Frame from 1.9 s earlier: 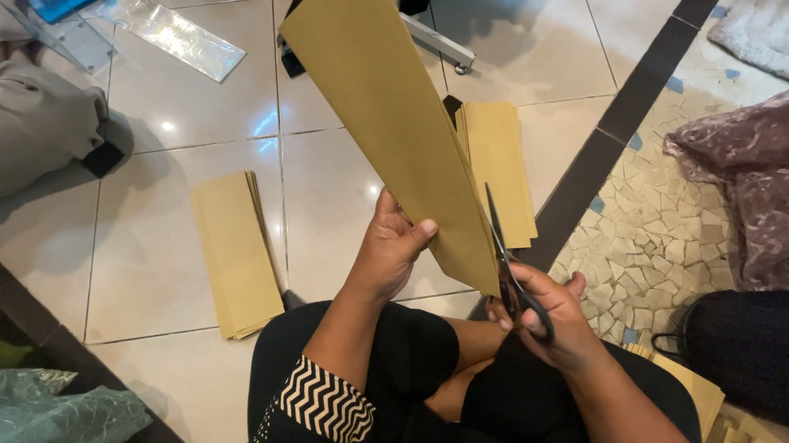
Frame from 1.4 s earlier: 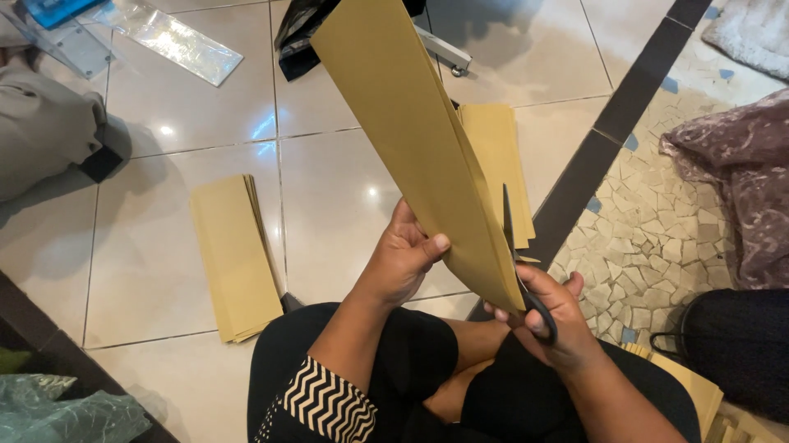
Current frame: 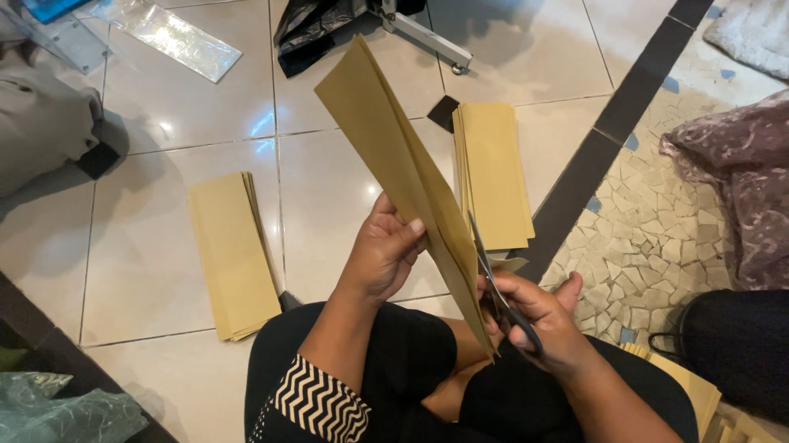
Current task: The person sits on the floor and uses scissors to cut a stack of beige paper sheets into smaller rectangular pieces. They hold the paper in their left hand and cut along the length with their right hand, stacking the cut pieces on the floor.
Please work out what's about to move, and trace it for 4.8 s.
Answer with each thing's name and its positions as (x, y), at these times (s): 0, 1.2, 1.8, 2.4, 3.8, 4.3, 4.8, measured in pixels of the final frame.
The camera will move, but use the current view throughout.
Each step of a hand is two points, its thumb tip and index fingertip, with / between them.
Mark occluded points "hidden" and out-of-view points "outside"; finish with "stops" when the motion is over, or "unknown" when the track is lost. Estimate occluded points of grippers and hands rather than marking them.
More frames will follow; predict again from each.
black-handled scissors: (492, 285) (490, 280) (496, 275) (510, 272) (508, 273) (515, 272) (517, 270)
folded beige paper sheet: (409, 185) (420, 191) (439, 196) (457, 208) (464, 240) (464, 243) (471, 247)
folded beige paper sheet: (446, 203) (462, 219) (475, 215) (494, 218) (491, 234) (496, 235) (501, 239)
left hand: (422, 225)/(418, 188) (433, 228)/(434, 198) (446, 234)/(448, 203) (459, 245)/(461, 207) (454, 241)/(456, 207) (456, 242)/(461, 209) (461, 248)/(467, 213)
right hand: (517, 335)/(482, 281) (509, 331)/(488, 277) (510, 322)/(483, 270) (520, 318)/(494, 265) (520, 321)/(494, 265) (525, 317)/(498, 265) (528, 316)/(501, 264)

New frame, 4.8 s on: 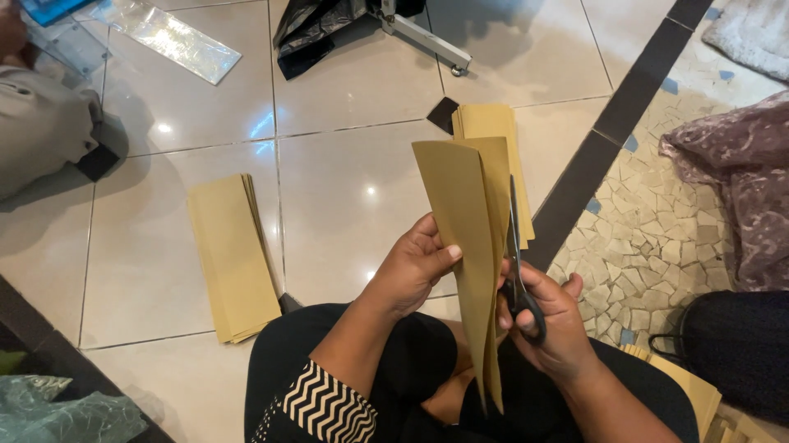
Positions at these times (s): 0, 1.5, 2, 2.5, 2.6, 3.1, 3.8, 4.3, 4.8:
black-handled scissors: (517, 271) (543, 251) (548, 248) (478, 251) (452, 257) (470, 242) (492, 221) (559, 202) (552, 205)
folded beige paper sheet: (470, 249) (487, 264) (491, 267) (474, 251) (449, 276) (450, 271) (468, 286) (459, 297) (417, 231)
folded beige paper sheet: (501, 240) (526, 240) (528, 245) (500, 239) (491, 240) (495, 233) (519, 252) (509, 231) (512, 224)
left hand: (460, 249)/(466, 214) (473, 258)/(482, 228) (474, 260)/(484, 228) (445, 222)/(440, 204) (436, 236)/(453, 228) (442, 245)/(466, 242) (427, 218)/(472, 212) (446, 234)/(446, 222) (377, 203)/(372, 198)
right hand: (528, 317)/(500, 265) (551, 306)/(527, 249) (553, 298)/(530, 245) (470, 283)/(471, 245) (450, 288)/(453, 251) (463, 269)/(466, 235) (494, 240)/(485, 215) (549, 207)/(551, 192) (545, 200)/(550, 196)

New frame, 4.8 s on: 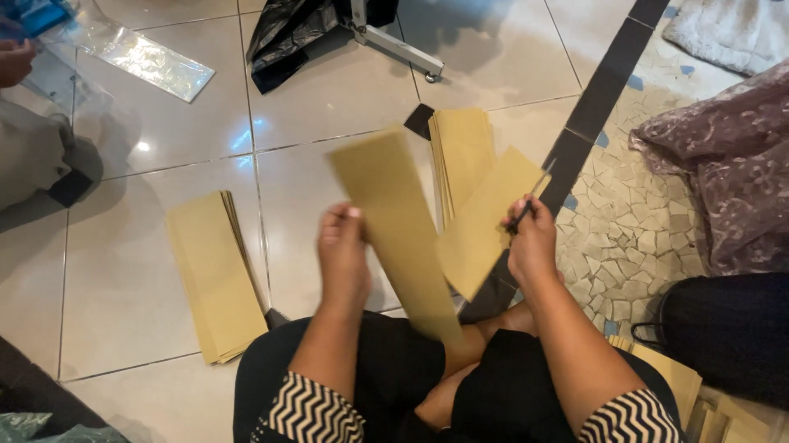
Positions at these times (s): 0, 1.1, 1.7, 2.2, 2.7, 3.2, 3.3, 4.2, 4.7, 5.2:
black-handled scissors: (528, 203) (471, 263) (468, 279) (596, 200) (582, 223) (524, 231) (523, 230) (502, 223) (463, 263) (457, 265)
folded beige paper sheet: (397, 236) (460, 322) (446, 332) (504, 261) (490, 254) (440, 234) (464, 248) (358, 171) (341, 177) (337, 176)
left hand: (355, 212)/(350, 207) (461, 281)/(484, 250) (471, 290)/(491, 259) (417, 224)/(449, 232) (422, 236)/(468, 261) (439, 259)/(438, 239) (453, 275)/(456, 253) (368, 202)/(356, 185) (345, 198)/(336, 188) (343, 197)/(334, 188)
right hand: (521, 199)/(525, 194) (491, 307)/(473, 264) (489, 318)/(461, 278) (598, 241)/(581, 191) (561, 274)/(569, 214) (522, 285)/(515, 224) (521, 282)/(516, 223) (499, 253)/(497, 211) (504, 304)/(457, 267) (496, 302)/(453, 270)

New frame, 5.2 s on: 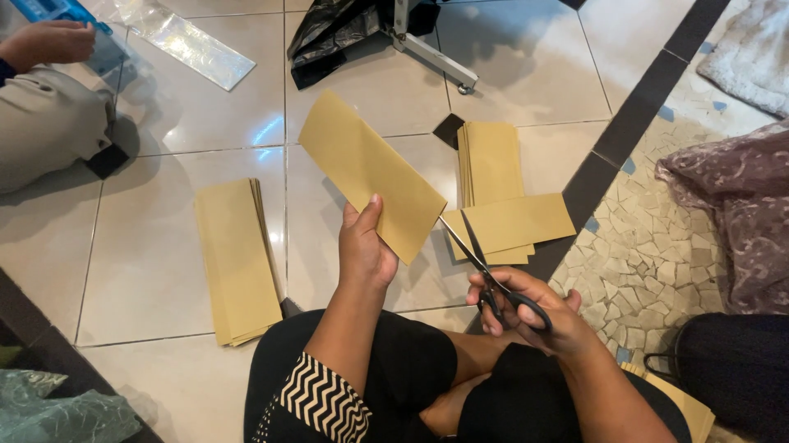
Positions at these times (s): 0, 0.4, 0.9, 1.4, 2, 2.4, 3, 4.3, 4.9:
black-handled scissors: (486, 273) (492, 263) (488, 270) (487, 271) (489, 270) (484, 275) (491, 269) (503, 260) (515, 255)
folded beige paper sheet: (372, 176) (379, 156) (366, 149) (360, 146) (372, 148) (373, 149) (400, 152) (439, 170) (458, 178)
left hand: (376, 196)/(368, 187) (393, 197)/(378, 175) (384, 194)/(368, 170) (381, 191)/(367, 169) (399, 199)/(385, 174) (397, 199)/(384, 175) (416, 206)/(403, 178) (453, 232)/(442, 199) (466, 241)/(460, 213)
right hand: (523, 313)/(481, 279) (531, 303)/(480, 268) (520, 308)/(480, 272) (513, 309)/(479, 276) (519, 314)/(480, 274) (509, 318)/(479, 276) (510, 311)/(487, 265) (513, 303)/(496, 265) (526, 294)/(506, 256)

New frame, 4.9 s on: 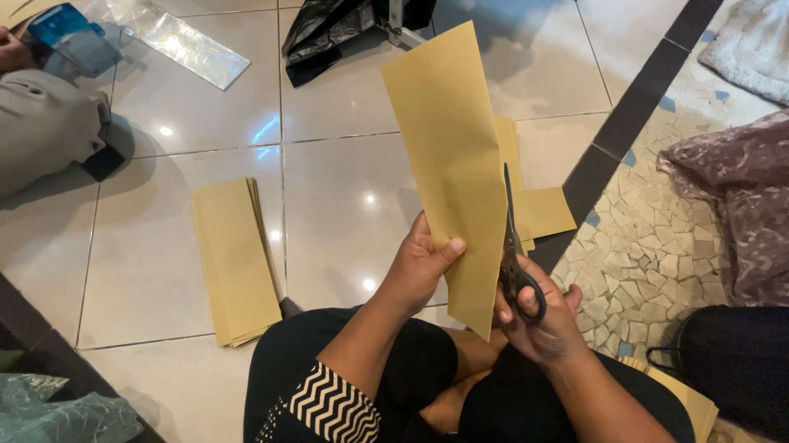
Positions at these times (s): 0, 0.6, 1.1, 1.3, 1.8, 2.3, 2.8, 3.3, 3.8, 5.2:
black-handled scissors: (513, 251) (526, 245) (497, 263) (502, 256) (506, 254) (508, 250) (511, 247) (518, 240) (525, 237) (573, 251)
folded beige paper sheet: (454, 175) (470, 187) (443, 239) (450, 241) (458, 246) (461, 250) (464, 253) (474, 258) (479, 265) (444, 226)
left hand: (463, 238)/(456, 210) (466, 248)/(460, 217) (424, 214)/(415, 184) (433, 217)/(425, 185) (444, 226)/(438, 194) (450, 232)/(446, 197) (455, 235)/(451, 201) (460, 241)/(456, 204) (466, 245)/(463, 207) (428, 221)/(411, 187)
right hand: (524, 291)/(503, 252) (531, 285)/(516, 246) (514, 303)/(484, 264) (519, 297)/(496, 260) (524, 297)/(495, 254) (522, 292)/(495, 252) (522, 290)/(498, 250) (523, 284)/(507, 244) (529, 277)/(511, 241) (595, 263)/(562, 223)

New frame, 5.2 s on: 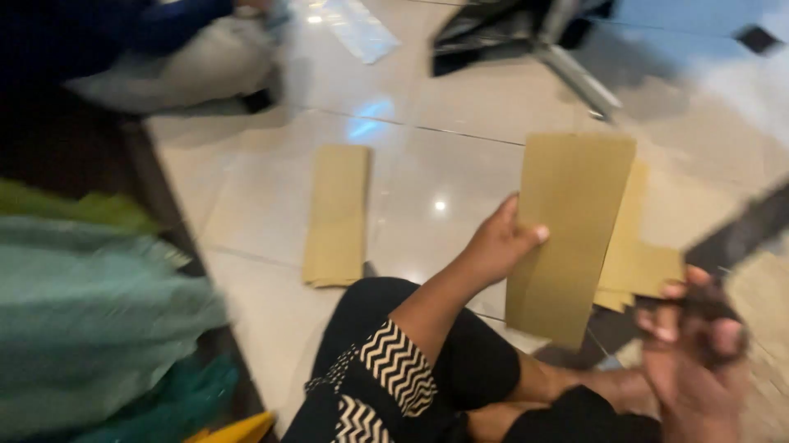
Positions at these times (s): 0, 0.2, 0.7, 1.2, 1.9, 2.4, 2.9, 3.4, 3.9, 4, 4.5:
black-handled scissors: (700, 308) (702, 291) (677, 271) (760, 283) outside outside (718, 286) (697, 279) (700, 276) (684, 279) (609, 325)
folded beige paper sheet: (567, 236) (425, 151) (336, 217) stops
folded beige paper sheet: (641, 268) (641, 268) (641, 268) (641, 268) (639, 269) (697, 279) (682, 311) (656, 312) (644, 246) (600, 201) (523, 171)
left hand: (544, 228)/(531, 193) (414, 153)/(397, 125) (328, 200)/(323, 182) (449, 195)/(450, 155) (571, 288)/(600, 244) (602, 277)/(615, 246) (568, 320)/(561, 267) (583, 311)/(591, 280) (561, 260)/(551, 217) (534, 229)/(523, 196) (481, 192)/(475, 168)
right hand: (725, 328)/(695, 275) (727, 313)/(696, 263) (690, 306)/(655, 268) (768, 316)/(737, 271) outside outside (693, 316)/(708, 274) (676, 307)/(689, 272) (676, 300)/(688, 270) (671, 301)/(677, 267) (649, 378)/(589, 319)

